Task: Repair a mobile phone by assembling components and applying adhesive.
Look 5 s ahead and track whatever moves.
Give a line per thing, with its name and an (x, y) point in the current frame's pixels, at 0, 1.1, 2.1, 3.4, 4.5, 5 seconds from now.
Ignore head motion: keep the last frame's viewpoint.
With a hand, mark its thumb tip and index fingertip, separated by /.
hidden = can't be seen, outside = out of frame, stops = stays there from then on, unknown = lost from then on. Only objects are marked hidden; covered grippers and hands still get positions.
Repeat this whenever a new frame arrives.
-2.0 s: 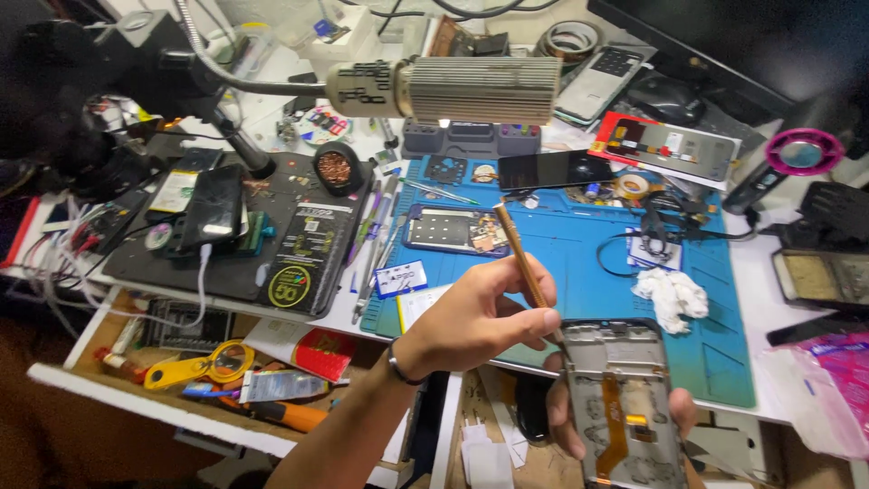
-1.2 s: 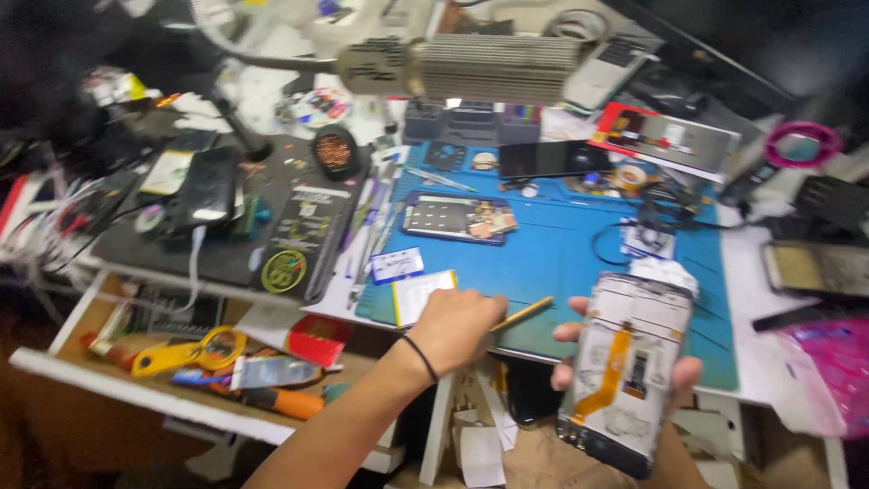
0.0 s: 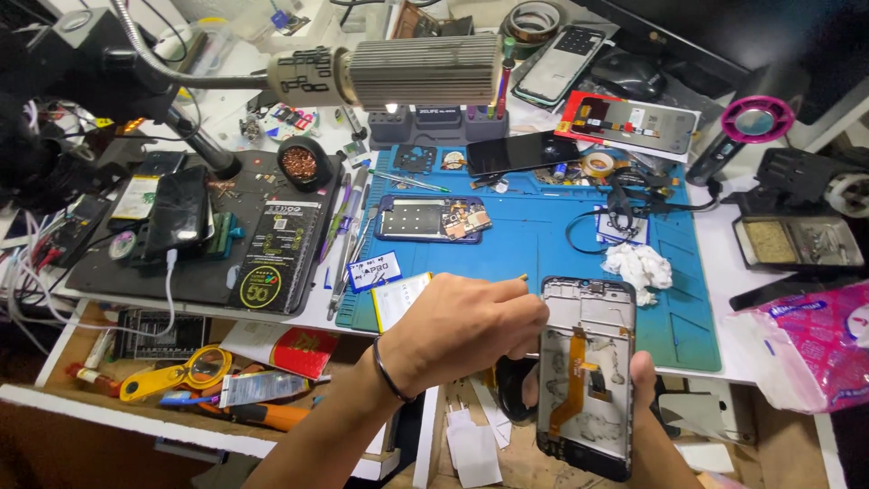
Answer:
gold-handled craft knife: (516, 281) (503, 286) (499, 289) (507, 284) (522, 277) (511, 284)
phone frame with orange flex cable: (587, 375) (615, 365) (616, 360) (619, 358) (630, 351) (633, 354)
left hand: (531, 320)/(521, 326) (554, 344)/(571, 320) (556, 327)/(561, 328) (558, 331)/(575, 330) (575, 317)/(564, 324) (564, 323)/(558, 330)
right hand: (661, 346)/(542, 330) (658, 317)/(569, 330) (653, 308)/(565, 326) (662, 310)/(566, 315) (672, 310)/(569, 305) (678, 307)/(572, 299)

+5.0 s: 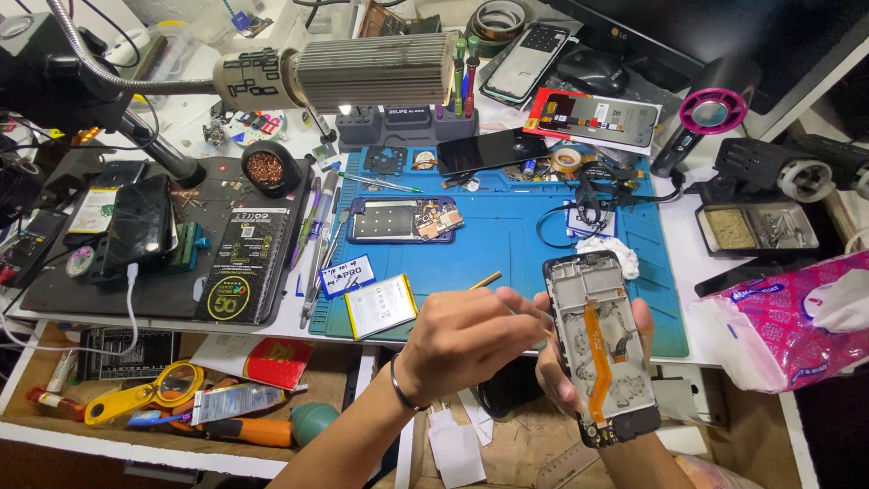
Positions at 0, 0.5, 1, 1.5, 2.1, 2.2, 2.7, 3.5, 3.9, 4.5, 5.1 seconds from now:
gold-handled craft knife: (479, 285) (455, 302) (455, 302) (455, 302) (484, 272) (489, 258) (483, 245) stops
phone frame with orange flex cable: (602, 348) (609, 354) (627, 342) (617, 352) (609, 377) (603, 377) (542, 387) (515, 332) (534, 313) (585, 342) (585, 342)
white card with blue border: (591, 219) (591, 219) (591, 219) (591, 219) (591, 219) (591, 219) (591, 219) (591, 219) (591, 219) (595, 221) (563, 184)
left hand: (530, 322)/(526, 329) (417, 285)/(409, 287) (402, 261)/(401, 266) (424, 267)/(420, 251) (469, 283)/(462, 284) (480, 265)/(468, 271) (556, 421)/(478, 279) (502, 365)/(485, 273) (508, 366)/(484, 290) (561, 219)/(554, 228) (548, 188)/(549, 186)
right hand: (643, 299)/(541, 296) (662, 299)/(554, 283) (704, 298)/(597, 264) (684, 293)/(574, 269) (664, 301)/(546, 278) (664, 301)/(549, 281) (594, 337)/(540, 272) (647, 295)/(639, 272) (654, 296)/(646, 277) (635, 296)/(632, 287) (632, 296)/(627, 287)

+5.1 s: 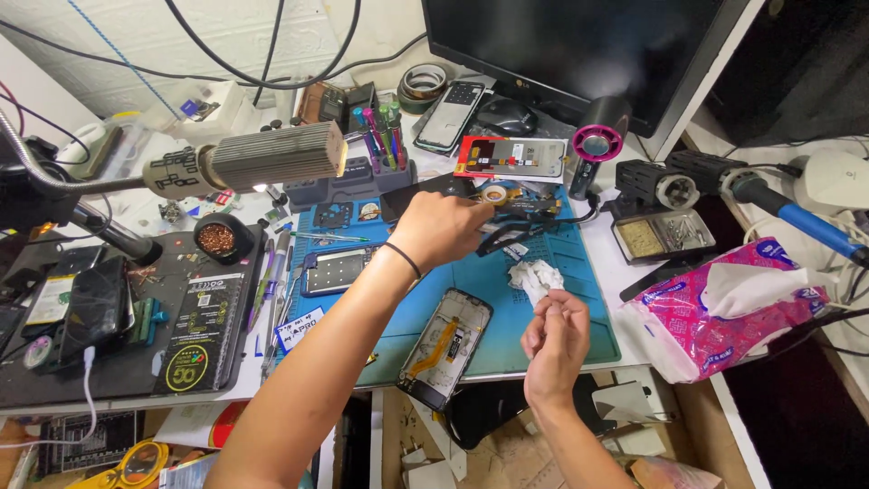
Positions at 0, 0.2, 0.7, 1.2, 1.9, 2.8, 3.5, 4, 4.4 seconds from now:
white card with blue border: (484, 215) (470, 205) (485, 186) (502, 313) (491, 328) (550, 312) (542, 307) (524, 314) (525, 310)
thin metal pry card: hidden hidden hidden (483, 293) (474, 301) hidden (482, 249) (482, 249) (460, 251)
left hand: (471, 221)/(472, 219) (463, 220)/(461, 223) (459, 198)/(458, 207) (484, 330)/(466, 338) (472, 304)/(475, 288) (468, 229)/(467, 243) (492, 224)/(488, 209) (449, 167)/(454, 182) (443, 240)/(452, 231)
right hand: (553, 307)/(548, 300) (548, 308)/(545, 299) (547, 309)/(540, 300) (518, 311)/(479, 292) (500, 326)/(471, 313) (548, 302)/(534, 287) (531, 305)/(532, 283) (514, 310)/(512, 304) (516, 306)/(511, 303)

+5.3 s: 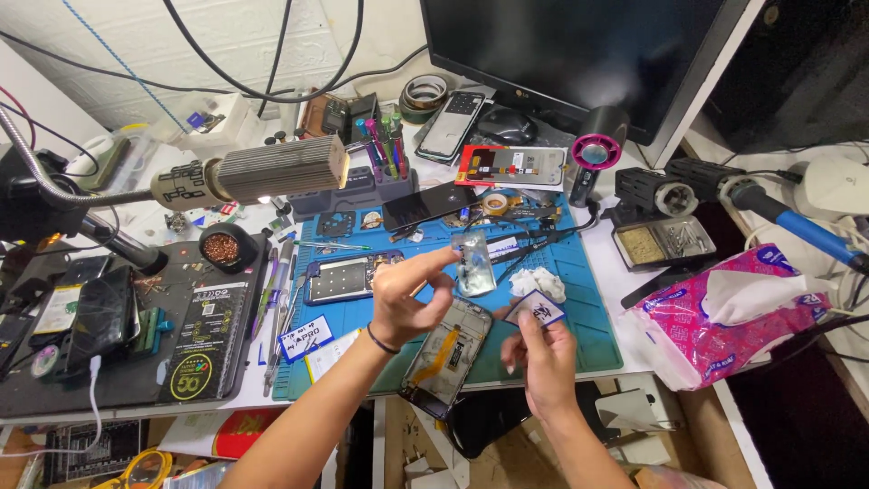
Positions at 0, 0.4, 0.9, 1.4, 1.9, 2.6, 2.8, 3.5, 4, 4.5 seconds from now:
white card with blue border: (535, 311) (535, 312) (527, 314) (480, 349) (481, 347) (484, 347) (487, 364) (525, 309) (499, 322) (430, 402)
thin metal pry card: (474, 264) (458, 301) (440, 318) (395, 346) (404, 353) (409, 353) (410, 353) (478, 248) stops
left hand: (445, 274)/(461, 260) (451, 298)/(461, 294) (440, 320)/(442, 311) (406, 366)/(399, 346) (409, 371)/(403, 353) (407, 371)/(399, 353) (404, 372)/(394, 352) (456, 271)/(462, 244) (448, 276)/(456, 263) (402, 410)/(408, 396)
right hand: (522, 311)/(509, 313) (524, 312)/(508, 309) (514, 318)/(508, 311) (471, 356)/(472, 338) (479, 352)/(475, 340) (475, 349)/(472, 346) (472, 364)/(478, 360) (526, 317)/(526, 334) (502, 330)/(503, 344) (445, 406)/(438, 407)

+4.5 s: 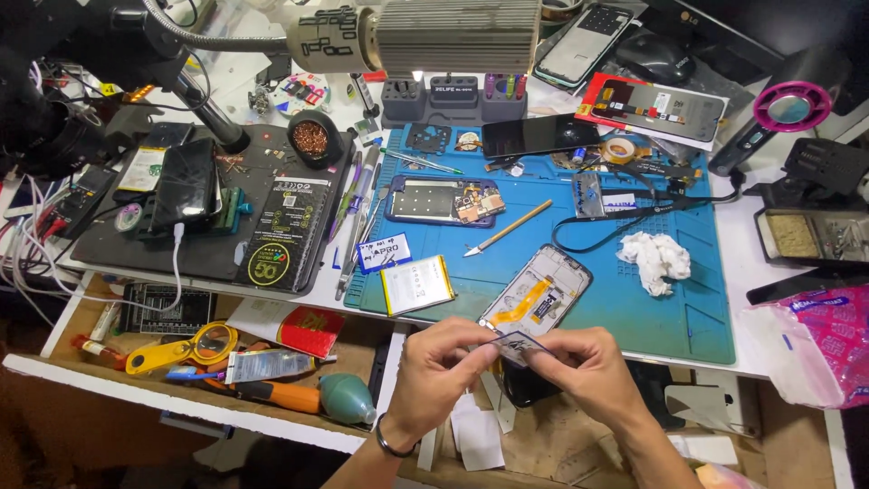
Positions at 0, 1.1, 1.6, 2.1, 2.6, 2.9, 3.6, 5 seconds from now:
white card with blue border: (517, 348) (552, 348) (555, 348) (579, 325) (571, 332) (571, 329) (570, 325) (577, 329)
left hand: (493, 350)/(501, 337) (525, 319)/(534, 330) (529, 333)/(535, 327) (561, 292)/(567, 289) (534, 293)/(544, 267) (537, 300)/(548, 274) (532, 303)/(544, 277) (543, 321)/(548, 318)
right hand: (528, 355)/(518, 354) (568, 345)/(534, 385) (569, 342)/(544, 384) (587, 326)/(548, 358) (588, 328)/(547, 352) (584, 327)/(549, 353) (582, 325)/(544, 352) (584, 318)/(577, 339)

